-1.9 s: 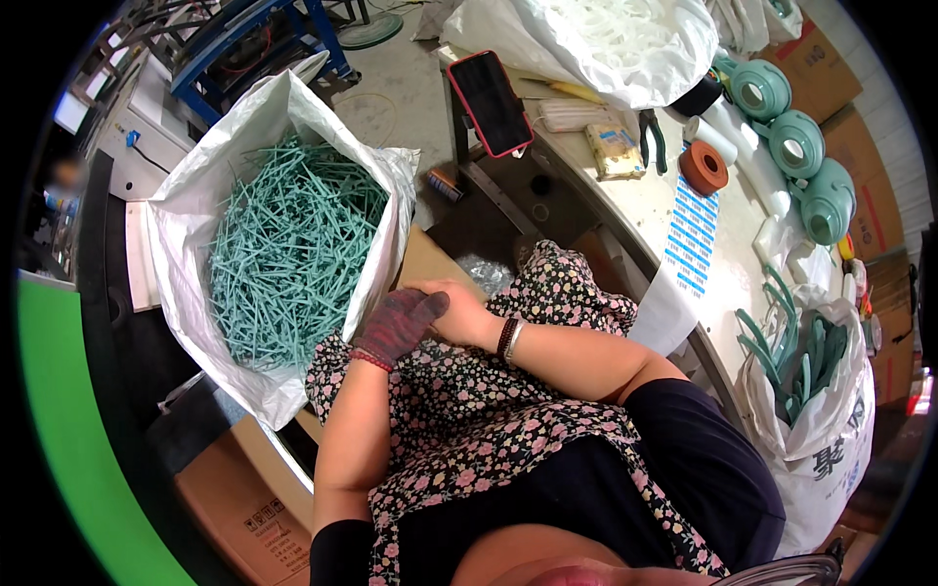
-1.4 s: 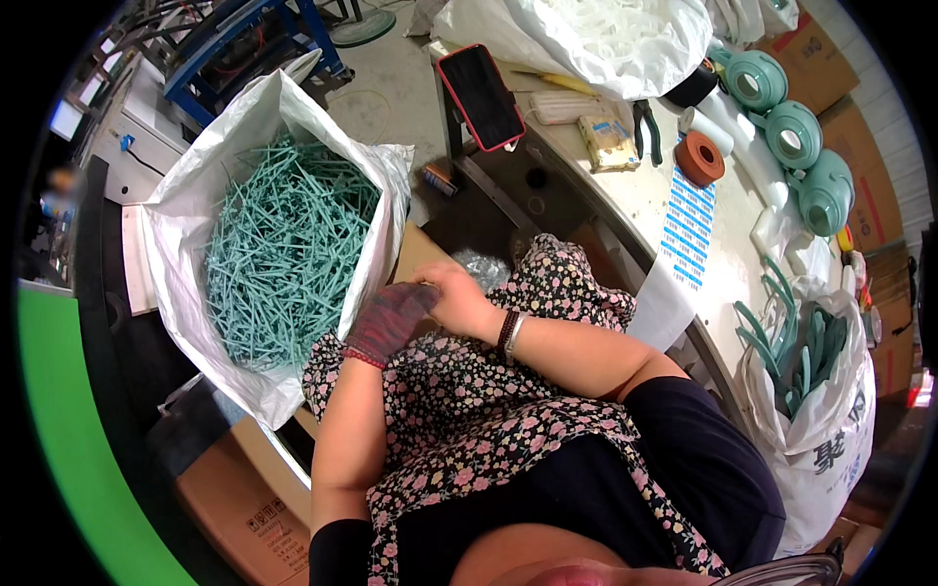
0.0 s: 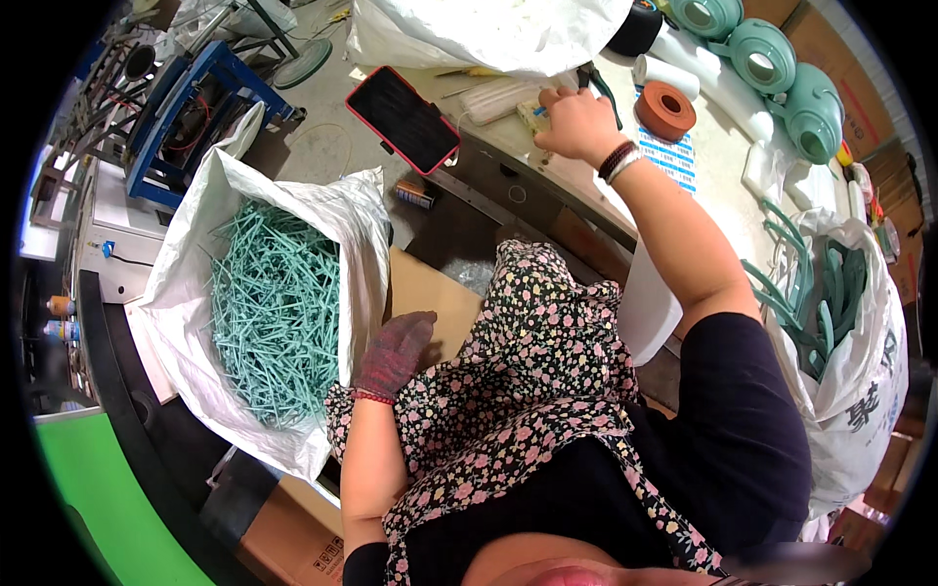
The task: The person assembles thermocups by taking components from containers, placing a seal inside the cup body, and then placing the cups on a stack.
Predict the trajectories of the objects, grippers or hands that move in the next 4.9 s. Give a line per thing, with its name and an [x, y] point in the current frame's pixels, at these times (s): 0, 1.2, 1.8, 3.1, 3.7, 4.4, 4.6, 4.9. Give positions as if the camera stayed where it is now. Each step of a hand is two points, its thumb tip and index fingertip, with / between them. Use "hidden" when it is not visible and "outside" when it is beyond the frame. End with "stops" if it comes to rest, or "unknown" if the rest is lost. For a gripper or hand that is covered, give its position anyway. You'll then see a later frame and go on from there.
clear bag of white sticks: [498, 98] [490, 99] [486, 102] [525, 109] [521, 109] [518, 96] [536, 94] [536, 94]
left hand: [428, 327]/[430, 320] [449, 337]/[447, 328] [448, 336]/[447, 327] [448, 340]/[440, 332] [446, 343]/[441, 337] [452, 338]/[444, 327] [418, 333]/[416, 318] [348, 444]/[347, 433]
right hand: [544, 134]/[551, 106] [513, 115]/[529, 86] [523, 92]/[525, 79] [565, 114]/[558, 74] [557, 111]/[553, 76] [569, 84]/[567, 80] [526, 108]/[528, 104] [532, 90]/[555, 78]

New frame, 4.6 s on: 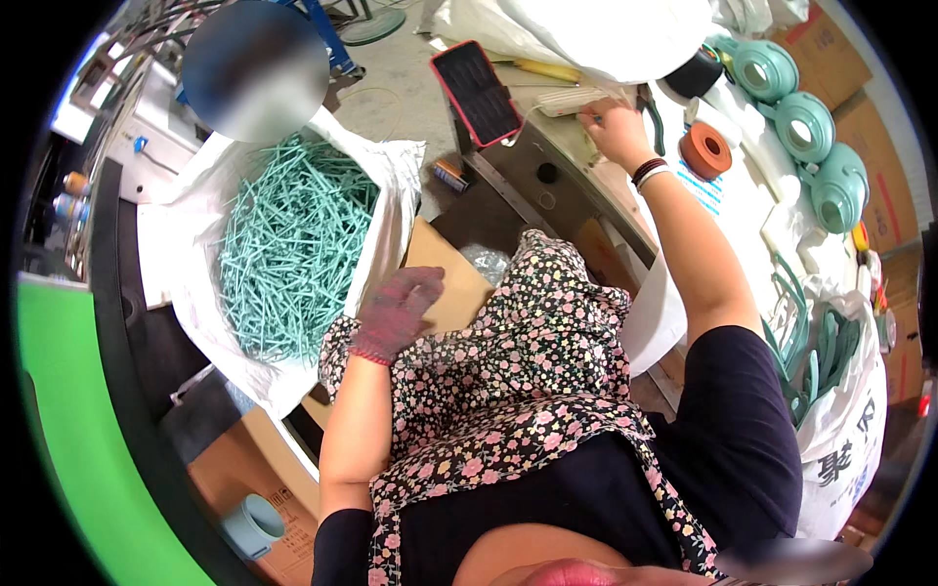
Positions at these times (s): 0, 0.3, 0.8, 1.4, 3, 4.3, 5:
mint green thermos body: [252, 524] [252, 524] [252, 524] [224, 519] [451, 393] [458, 272] [584, 333]
small blue and white sticker: [596, 119] hidden hidden hidden hidden [490, 243] hidden
left hand: [438, 288]/[437, 276] [333, 387]/[333, 377] [302, 476]/[295, 470] [266, 475]/[255, 472] [237, 377]/[225, 328] [568, 411]/[565, 401] [338, 389]/[308, 351]
right hand: [584, 116]/[586, 114] [590, 104]/[613, 100] [623, 204]/[625, 203] [614, 238]/[620, 240] [565, 402]/[557, 353] [499, 245]/[491, 155] [642, 60]/[643, 57]

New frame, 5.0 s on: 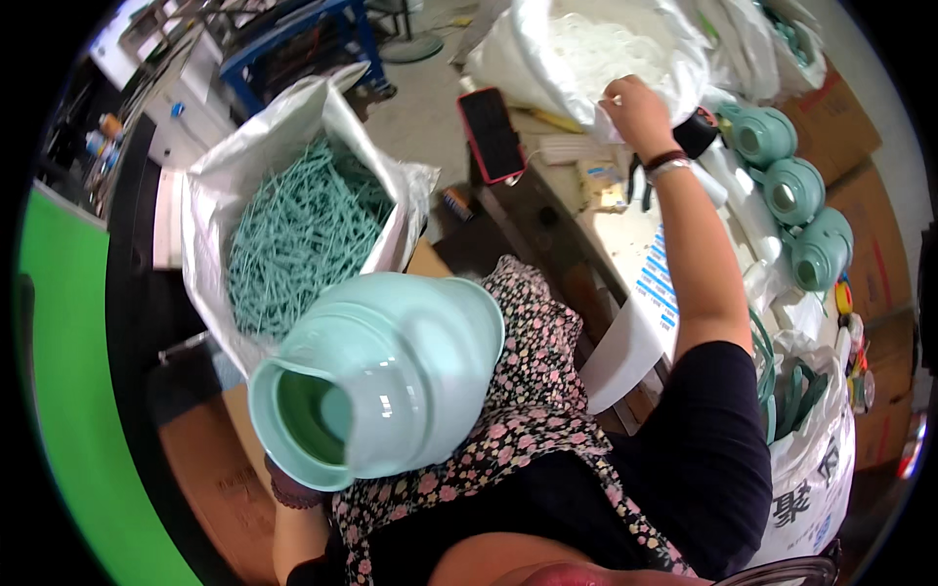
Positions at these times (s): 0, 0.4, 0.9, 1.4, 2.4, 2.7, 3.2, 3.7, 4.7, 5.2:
mint green thermos body: [384, 374] [438, 394] [488, 391] [461, 378] [413, 350] [410, 347] [389, 352] [398, 378] [440, 353] [444, 395]
white seal ring: [610, 103] [424, 300] [488, 406] [471, 452] hidden hidden hidden [366, 407] [455, 348] [501, 394]
mint green arched handle: hidden hidden hidden hidden hidden [775, 361] [796, 228] [467, 170] [388, 173] [341, 196]
left hand: [307, 397]/[283, 363] [402, 475]/[372, 399] [461, 468]/[457, 412] [471, 475]/[492, 414] [362, 378]/[353, 369] [352, 367]/[350, 352] [328, 387]/[337, 359] [405, 455]/[402, 454] [354, 303]/[358, 268] [371, 310]/[350, 274]
right hand: [605, 103]/[607, 100] [450, 334]/[439, 318] [539, 438]/[528, 432] [522, 490]/[531, 476] [758, 295]/[759, 292] [786, 324]/[769, 337] [789, 250]/[801, 249] [486, 227]/[486, 244] [469, 279]/[507, 192] [463, 449]/[523, 354]

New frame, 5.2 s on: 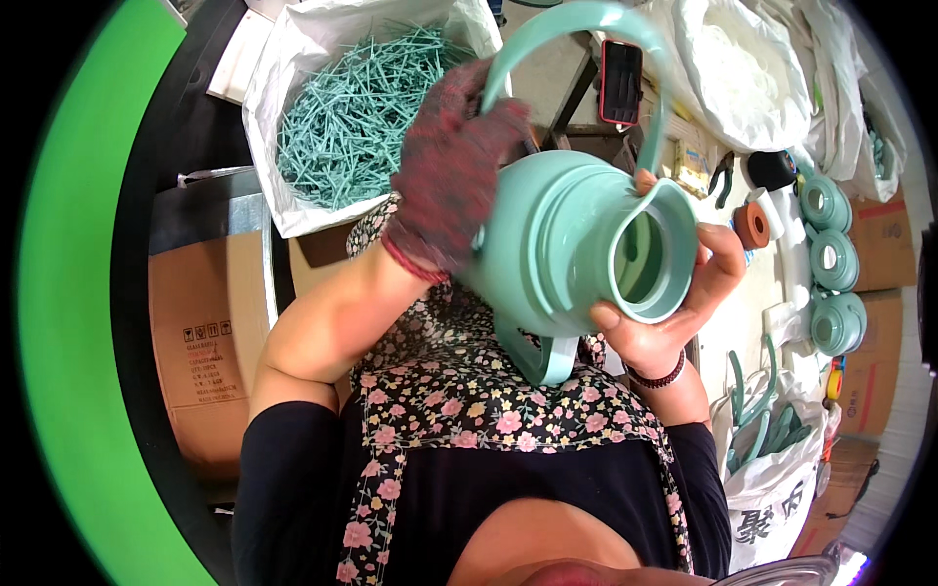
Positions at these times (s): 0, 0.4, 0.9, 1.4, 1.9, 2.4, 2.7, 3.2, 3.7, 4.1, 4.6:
mint green thermos body: [575, 246] [686, 254] [878, 329] [839, 368] [836, 371] [829, 375] [836, 370] [832, 356] stops
white seal ring: [642, 258] [774, 276] hidden hidden hidden hidden hidden hidden hidden hidden hidden
left hand: [511, 143]/[508, 100] [413, 158]/[429, 138] [511, 150]/[515, 116] [427, 176]/[422, 150] [604, 293]/[638, 249] [701, 426]/[734, 400] [707, 440]/[742, 417] [553, 246]/[553, 230] [511, 262]/[518, 254] [514, 272]/[521, 266] [530, 275]/[536, 272]
right hand: [577, 312]/[692, 214] [732, 341]/[813, 192] [879, 319]/[877, 304] [831, 385]/[819, 391] [823, 377]/[822, 387] [822, 384]/[815, 391] [846, 337]/[858, 352] [575, 203]/[562, 176] [456, 194]/[457, 195] [462, 193]/[461, 192] [470, 201]/[469, 197]

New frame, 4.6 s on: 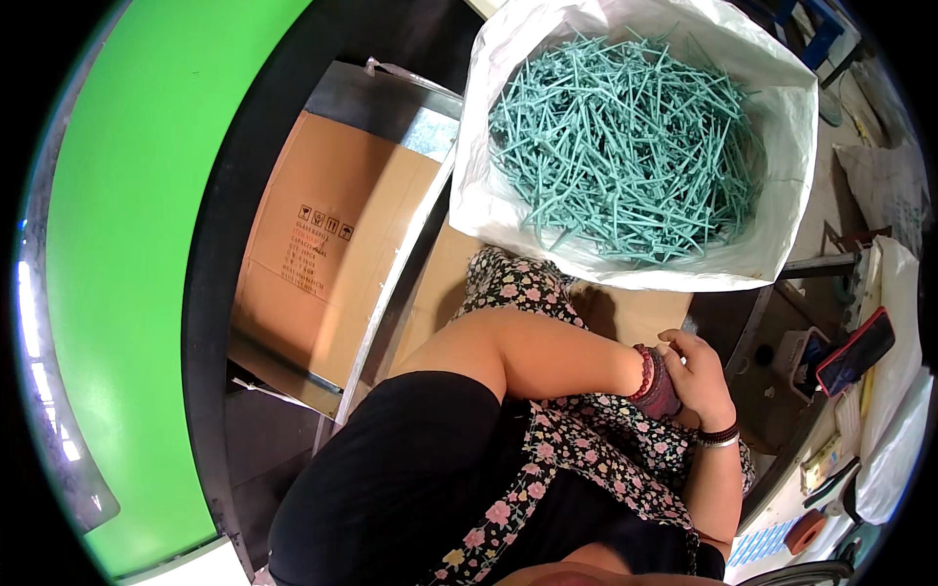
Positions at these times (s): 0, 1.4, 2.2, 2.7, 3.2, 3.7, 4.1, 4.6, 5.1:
mint green thermos body: hidden [284, 278] [284, 278] [284, 278] [290, 288] [302, 275] [535, 228] outside [726, 551]
thin mint green plastic sprue: hidden hidden hidden hidden hidden hidden hidden [794, 469] [702, 469]
left hand: [649, 411]/[655, 408] [653, 425]/[656, 420] [653, 428]/[655, 421] [535, 253]/[551, 241] [316, 279]/[334, 293] [278, 272]/[293, 260] [374, 287]/[391, 230] [530, 354]/[532, 248] [624, 352]/[650, 312]
right hand: [664, 350]/[666, 338] [661, 362]/[661, 362] [678, 350]/[684, 359] [767, 331]/[762, 334] [756, 437]/[763, 430] [763, 428]/[764, 425] [766, 377]/[786, 333] [741, 475]/[764, 458] [657, 508]/[682, 491]

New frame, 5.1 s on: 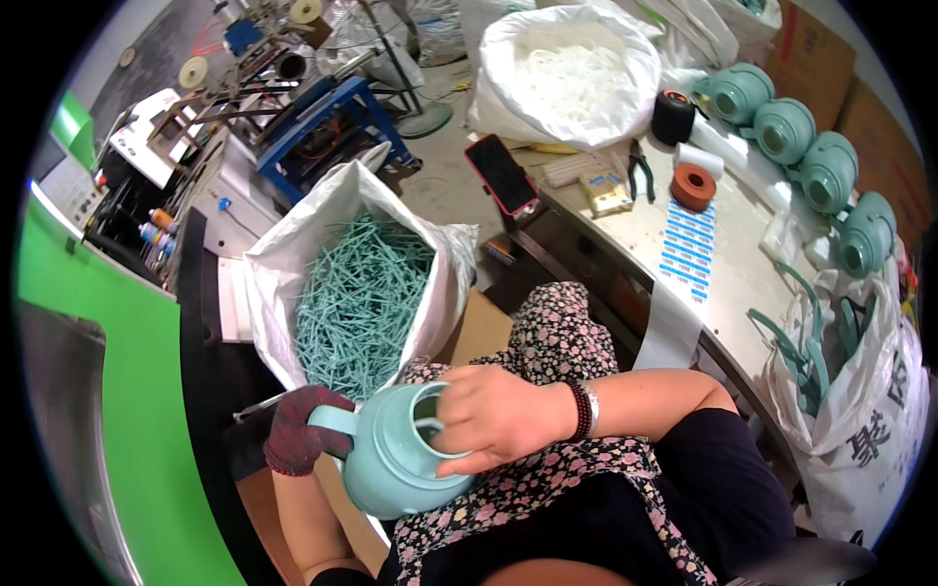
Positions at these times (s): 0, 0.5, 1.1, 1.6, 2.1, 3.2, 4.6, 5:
mint green thermos body: [403, 448] [246, 292] [350, 256] [470, 287] [476, 287] [446, 332] [445, 415] [448, 406]
white seal ring: hidden hidden hidden hidden hidden [517, 153] [524, 368] [572, 383]
small blue and white sticker: [698, 297] [698, 297] [702, 291] [523, 305] [534, 288] hidden hidden hidden
left hand: [345, 441]/[340, 412] [217, 354]/[201, 337] [285, 382]/[310, 361] [401, 374]/[431, 365] [423, 385]/[452, 369] [430, 438]/[415, 400] [532, 428]/[511, 396] [549, 445]/[557, 415]
right hand: [449, 474]/[453, 445] [637, 308]/[639, 287] [698, 298]/[701, 293] [536, 307]/[555, 292] [526, 290]/[550, 284] [541, 165]/[541, 155] [566, 397]/[547, 386] [616, 409]/[621, 398]

